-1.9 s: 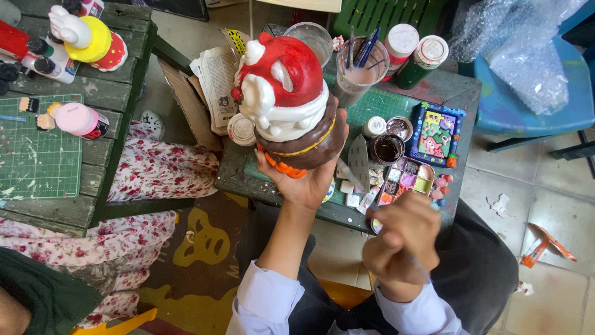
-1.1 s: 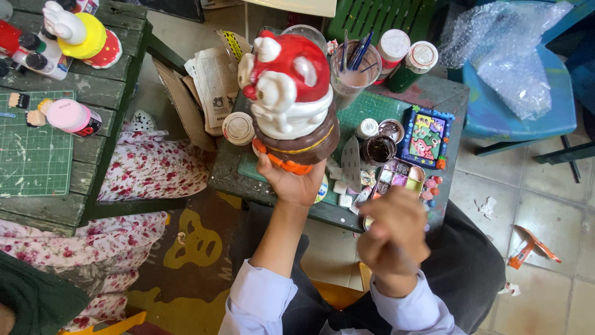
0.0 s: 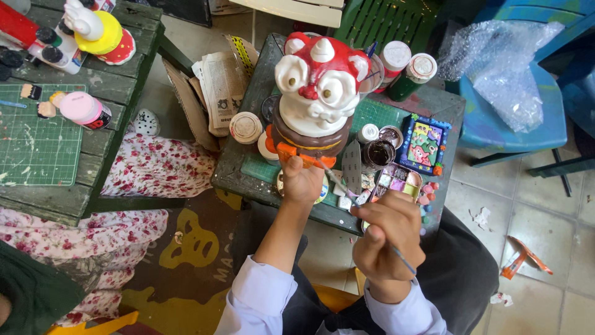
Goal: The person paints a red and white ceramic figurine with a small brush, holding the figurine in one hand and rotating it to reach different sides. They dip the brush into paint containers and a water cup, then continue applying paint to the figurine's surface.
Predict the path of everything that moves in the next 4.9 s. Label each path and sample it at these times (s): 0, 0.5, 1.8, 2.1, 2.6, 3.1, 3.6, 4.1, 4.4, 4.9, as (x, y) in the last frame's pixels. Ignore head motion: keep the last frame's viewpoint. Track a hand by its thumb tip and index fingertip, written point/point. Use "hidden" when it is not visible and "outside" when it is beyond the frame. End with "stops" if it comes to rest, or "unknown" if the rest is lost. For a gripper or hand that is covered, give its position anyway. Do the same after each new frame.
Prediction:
red and white ceramic lion figurine: (316, 100) (320, 101) (296, 96) (296, 97) (291, 99) (293, 99) (289, 100) (284, 100) (285, 98) (280, 97)
small blue-handled paintbrush: (368, 218) (388, 211) (395, 89) (397, 99) (381, 207) (371, 203) (388, 187) (411, 114) (389, 117) (435, 235)
left hand: (296, 151)/(292, 107) (305, 158)/(296, 111) (289, 153)/(252, 106) (290, 158)/(254, 109) (295, 160)/(234, 116) (295, 160)/(240, 116) (291, 160)/(238, 117) (276, 154)/(269, 110) (274, 151)/(266, 109) (268, 153)/(263, 115)
right hand: (372, 221)/(366, 207) (397, 221)/(387, 204) (399, 88)/(397, 90) (402, 99)/(399, 99) (398, 219)/(382, 201) (387, 205)/(373, 192) (405, 192)/(390, 182) (415, 120)/(410, 113) (387, 125)/(387, 113) (438, 221)/(422, 217)

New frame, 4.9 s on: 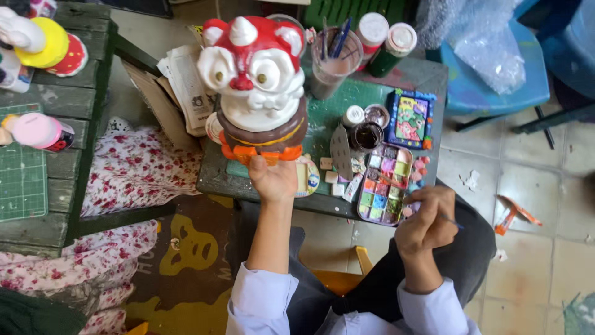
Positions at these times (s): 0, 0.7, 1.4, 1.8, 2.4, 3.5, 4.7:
red and white ceramic lion figurine: (258, 89) (264, 89) (273, 95) (279, 95) (277, 96) (268, 97) (274, 96)
small blue-handled paintbrush: (432, 210) (388, 189) (460, 224) (367, 212) (372, 221) (382, 217) (414, 207)
left hand: (254, 152)/(242, 110) (261, 151)/(239, 111) (273, 163)/(250, 110) (277, 168)/(253, 109) (279, 167)/(246, 113) (269, 168)/(244, 115) (243, 157)/(271, 104)
right hand: (434, 196)/(417, 194) (380, 183)/(376, 177) (471, 214)/(450, 205) (387, 220)/(374, 204) (383, 221)/(370, 207) (391, 207)/(374, 197) (435, 220)/(417, 200)

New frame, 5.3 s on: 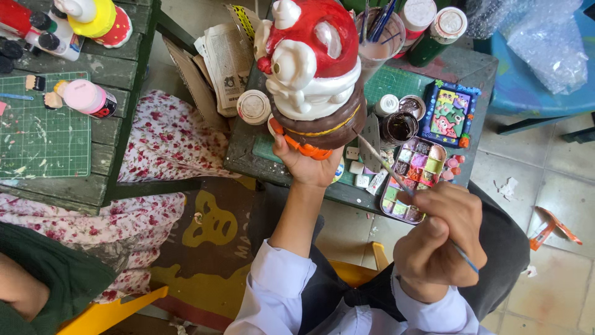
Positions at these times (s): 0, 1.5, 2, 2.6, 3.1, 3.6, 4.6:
red and white ceramic lion figurine: (311, 78) (330, 69) (344, 72) (337, 76) (388, 119) (388, 132) (328, 111)
small blue-handled paintbrush: (416, 199) (449, 213) (387, 200) (537, 202) (474, 139) (496, 152) (417, 131)
left hand: (273, 133)/(293, 91) (287, 118)/(315, 85) (296, 111)/(330, 77) (303, 123)/(310, 87) (387, 171)/(299, 109) (377, 175)/(331, 132) (344, 166)/(256, 126)
right hand: (432, 220)/(417, 196) (461, 213)/(443, 191) (406, 203)/(400, 195) (547, 189)/(511, 174) (482, 130)/(464, 124) (551, 148)/(512, 149) (407, 125)/(410, 127)

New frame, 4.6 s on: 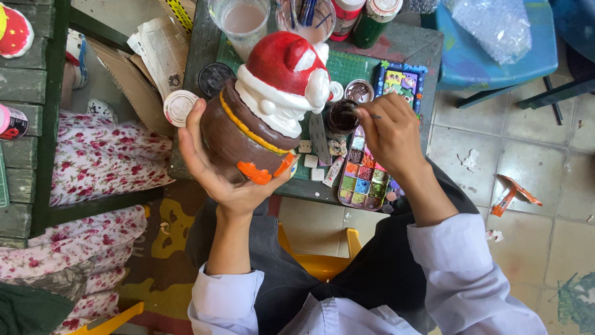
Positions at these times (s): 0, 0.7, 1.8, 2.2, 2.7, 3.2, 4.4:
red and white ceramic lion figurine: (266, 106) (293, 113) (333, 128) stops
small blue-handled paintbrush: (370, 115) (491, 146) (420, 225) (418, 224) (420, 224) (417, 222) (410, 226)
left hand: (296, 161)/(180, 132) (310, 167)/(215, 114) (335, 184)/(265, 108) (335, 185)/(257, 115) stops
right hand: (359, 110)/(362, 112) (529, 147)/(491, 139) (435, 251)/(402, 208) (428, 246)/(402, 206) (431, 247)/(404, 206) (425, 246)/(400, 206) (411, 254)/(395, 209)

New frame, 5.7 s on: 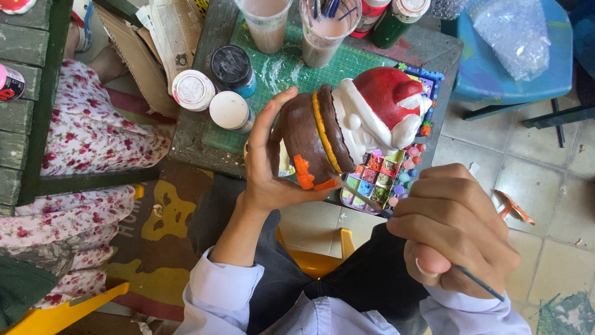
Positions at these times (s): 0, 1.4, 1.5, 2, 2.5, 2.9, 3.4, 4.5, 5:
small blue-handled paintbrush: (416, 237) (416, 238) (408, 228) (404, 235) (399, 245) (395, 238) (407, 239) (394, 230) (406, 236)
left hand: (340, 184)/(276, 99) (337, 186)/(270, 106) (336, 186)/(268, 104) (339, 187)/(266, 106) (336, 187)/(260, 103) (336, 187)/(264, 102) (336, 179)/(276, 100) (335, 182)/(273, 103) (335, 177)/(272, 110)
right hand: (416, 263)/(401, 214) (405, 259)/(394, 211) (406, 260)/(394, 209) (393, 257)/(390, 211) (379, 276)/(384, 221) (380, 261)/(383, 218) (395, 256)/(389, 210) (385, 249)/(384, 207) (391, 249)/(388, 206)

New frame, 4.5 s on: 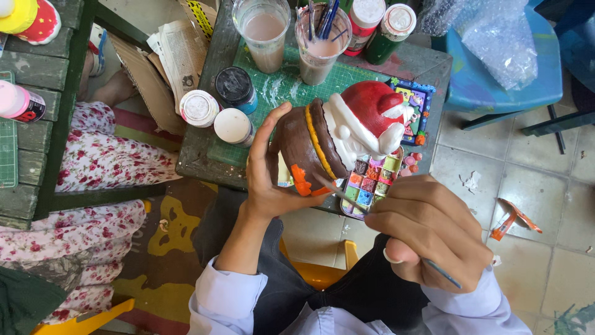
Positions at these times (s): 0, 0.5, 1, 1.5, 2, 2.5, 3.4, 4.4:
red and white ceramic lion figurine: (338, 135) (339, 135) (340, 138) (340, 138) (340, 137) (333, 131) (329, 122) (282, 78)
small blue-handled paintbrush: (387, 231) (398, 236) (404, 229) (407, 229) (397, 227) (389, 238) (367, 233) (428, 183)
left hand: (335, 191)/(273, 117) (335, 186)/(272, 123) (335, 185)/(285, 139) (332, 185)/(284, 148) (334, 187)/(282, 142) (333, 184)/(265, 125) (331, 177)/(264, 111) (298, 138)/(223, 97)
right hand: (378, 248)/(378, 210) (383, 247)/(382, 209) (400, 234)/(392, 208) (404, 229)/(395, 206) (393, 237)/(389, 207) (374, 253)/(376, 215) (350, 254)/(360, 217) (446, 193)/(431, 171)

